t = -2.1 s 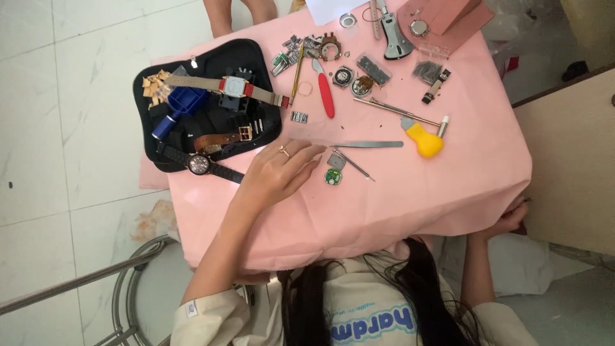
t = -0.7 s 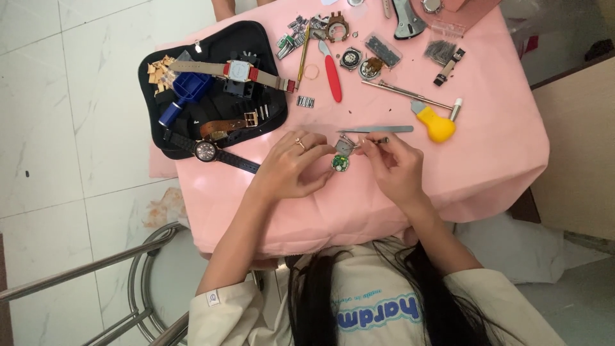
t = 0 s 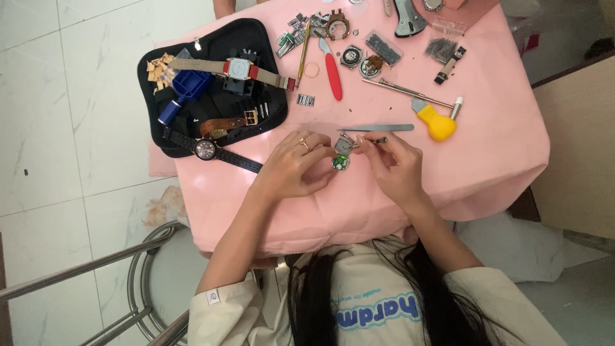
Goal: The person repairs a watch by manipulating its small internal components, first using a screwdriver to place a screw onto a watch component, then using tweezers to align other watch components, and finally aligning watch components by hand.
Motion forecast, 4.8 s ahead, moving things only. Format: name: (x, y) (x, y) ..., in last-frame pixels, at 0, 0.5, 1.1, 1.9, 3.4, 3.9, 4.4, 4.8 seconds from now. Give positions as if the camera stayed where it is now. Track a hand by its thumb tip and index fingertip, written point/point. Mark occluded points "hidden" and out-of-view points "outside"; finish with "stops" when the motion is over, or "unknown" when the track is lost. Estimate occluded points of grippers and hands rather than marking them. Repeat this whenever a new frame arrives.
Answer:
small precision screwdriver with dark cap: (372, 142) (371, 141) (372, 141) (370, 141) (372, 140) (371, 141) (373, 141) (402, 139)
right hand: (362, 139)/(362, 141) (362, 139)/(362, 140) (363, 139)/(362, 140) (362, 140)/(363, 142) (361, 140)/(362, 143) (359, 139)/(361, 140) (363, 138)/(364, 139) (391, 127)/(382, 125)

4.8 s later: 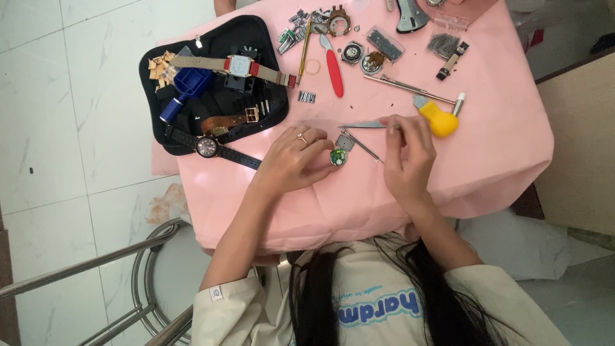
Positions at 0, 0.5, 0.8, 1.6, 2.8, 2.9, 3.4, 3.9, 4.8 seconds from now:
metal tweezers: (376, 125) (372, 132) (364, 143) (371, 160) (387, 162) (391, 160) (379, 147) (377, 148) (380, 153)
small precision screwdriver with dark cap: (402, 137) (388, 150) (380, 158) (375, 166) (395, 177) (397, 177) (382, 169) stops
left hand: (338, 164)/(331, 147) (338, 163)/(331, 144) (339, 152)/(338, 127) (336, 155)/(332, 146) (340, 156)/(340, 156) (342, 154)/(344, 151) (329, 138)/(331, 134) (329, 138)/(331, 133) (332, 143)/(335, 141)
right hand: (390, 125)/(382, 123) (361, 131)/(373, 126) (359, 139)/(368, 134) (350, 156)/(354, 151) (357, 161)/(360, 153) (363, 157)/(366, 147) (359, 138)/(360, 127) (360, 139)/(359, 129) (362, 144)/(358, 134)

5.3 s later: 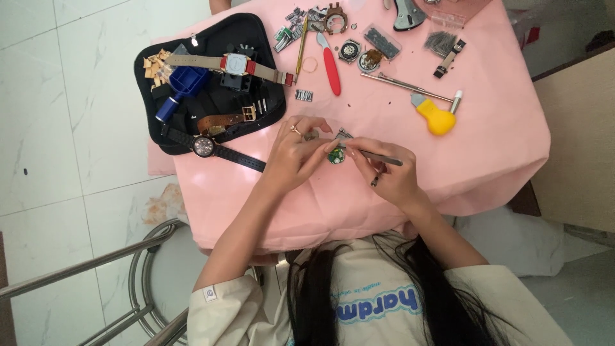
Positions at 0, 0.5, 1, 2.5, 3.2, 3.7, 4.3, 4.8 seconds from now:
metal tweezers: (374, 156) (371, 162) (370, 164) (362, 158) (369, 163) (369, 168) stops
left hand: (332, 144)/(333, 144) (333, 146)/(330, 148) (331, 144)/(328, 147) (317, 150)/(325, 149) (326, 156)/(329, 151) (322, 159)/(328, 153) (327, 161)/(328, 152) (332, 152)/(329, 150)
right hand: (351, 147)/(348, 141) (349, 151)/(343, 152) (346, 152)/(342, 153) (344, 149)/(339, 149) (348, 151)/(342, 152) (348, 154)/(340, 156) stops

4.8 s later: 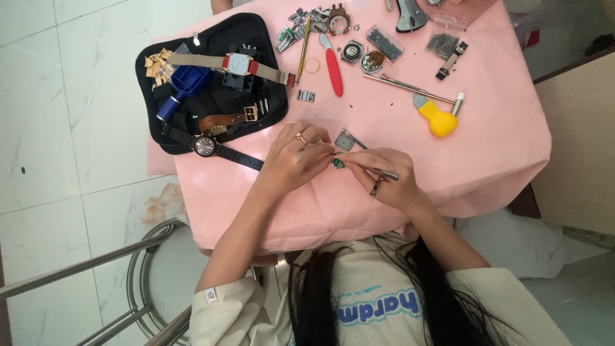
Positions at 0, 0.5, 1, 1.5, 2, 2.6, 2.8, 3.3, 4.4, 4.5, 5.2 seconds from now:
metal tweezers: (372, 170) (373, 170) (374, 175) (372, 156) (371, 152) (361, 159) (363, 158) (372, 146) stops
small precision screwdriver with dark cap: (377, 185) (378, 185) (380, 189) (420, 164) (430, 163) (442, 162) (442, 162) hidden hidden hidden hidden
left hand: (333, 153)/(331, 151) (335, 154)/(333, 148) (336, 168)/(338, 165) (337, 167)/(336, 165) (336, 163)/(333, 161) (337, 165)/(335, 163) (339, 163)/(338, 160) (325, 140)/(329, 132) (326, 142)/(326, 139) stops
right hand: (350, 158)/(345, 159) (350, 158)/(345, 161) (347, 168)/(341, 168) (373, 167)/(396, 116) (409, 145)/(407, 135) (357, 161)/(355, 151) (362, 158)/(360, 152) (376, 146)/(373, 142) stops

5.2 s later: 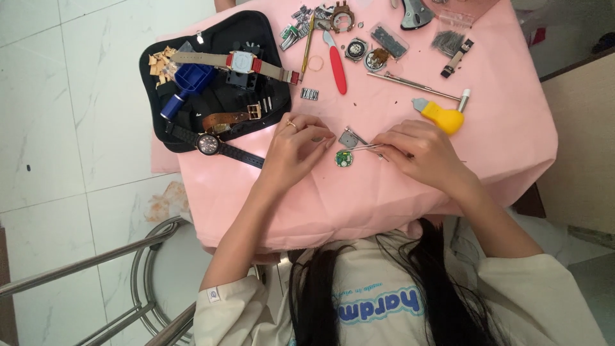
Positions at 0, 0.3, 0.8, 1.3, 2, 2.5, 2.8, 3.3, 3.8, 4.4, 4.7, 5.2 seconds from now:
metal tweezers: (375, 146) (376, 144) (396, 121) stops
right hand: (376, 147)/(375, 141) (376, 144)/(373, 140) (394, 126)/(398, 118) (389, 126)/(397, 117) (392, 127)/(397, 119) stops

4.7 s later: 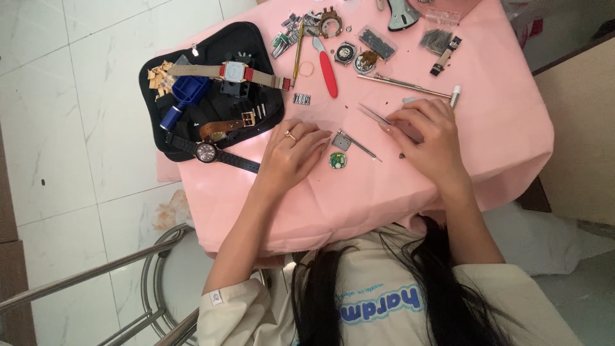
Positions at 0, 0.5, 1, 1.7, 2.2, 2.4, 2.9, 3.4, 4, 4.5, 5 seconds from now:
small precision screwdriver with dark cap: hidden hidden hidden hidden hidden hidden hidden hidden (411, 155) (425, 157) (421, 157)
right hand: (386, 126)/(389, 119) (386, 125)/(389, 118) (386, 126)/(389, 119) (387, 126)/(390, 120) (386, 126)/(390, 119) (386, 126)/(390, 119) (386, 126)/(391, 119) (385, 126)/(389, 119) (393, 123)/(396, 118) (415, 165)/(417, 151) (419, 165)/(412, 152)

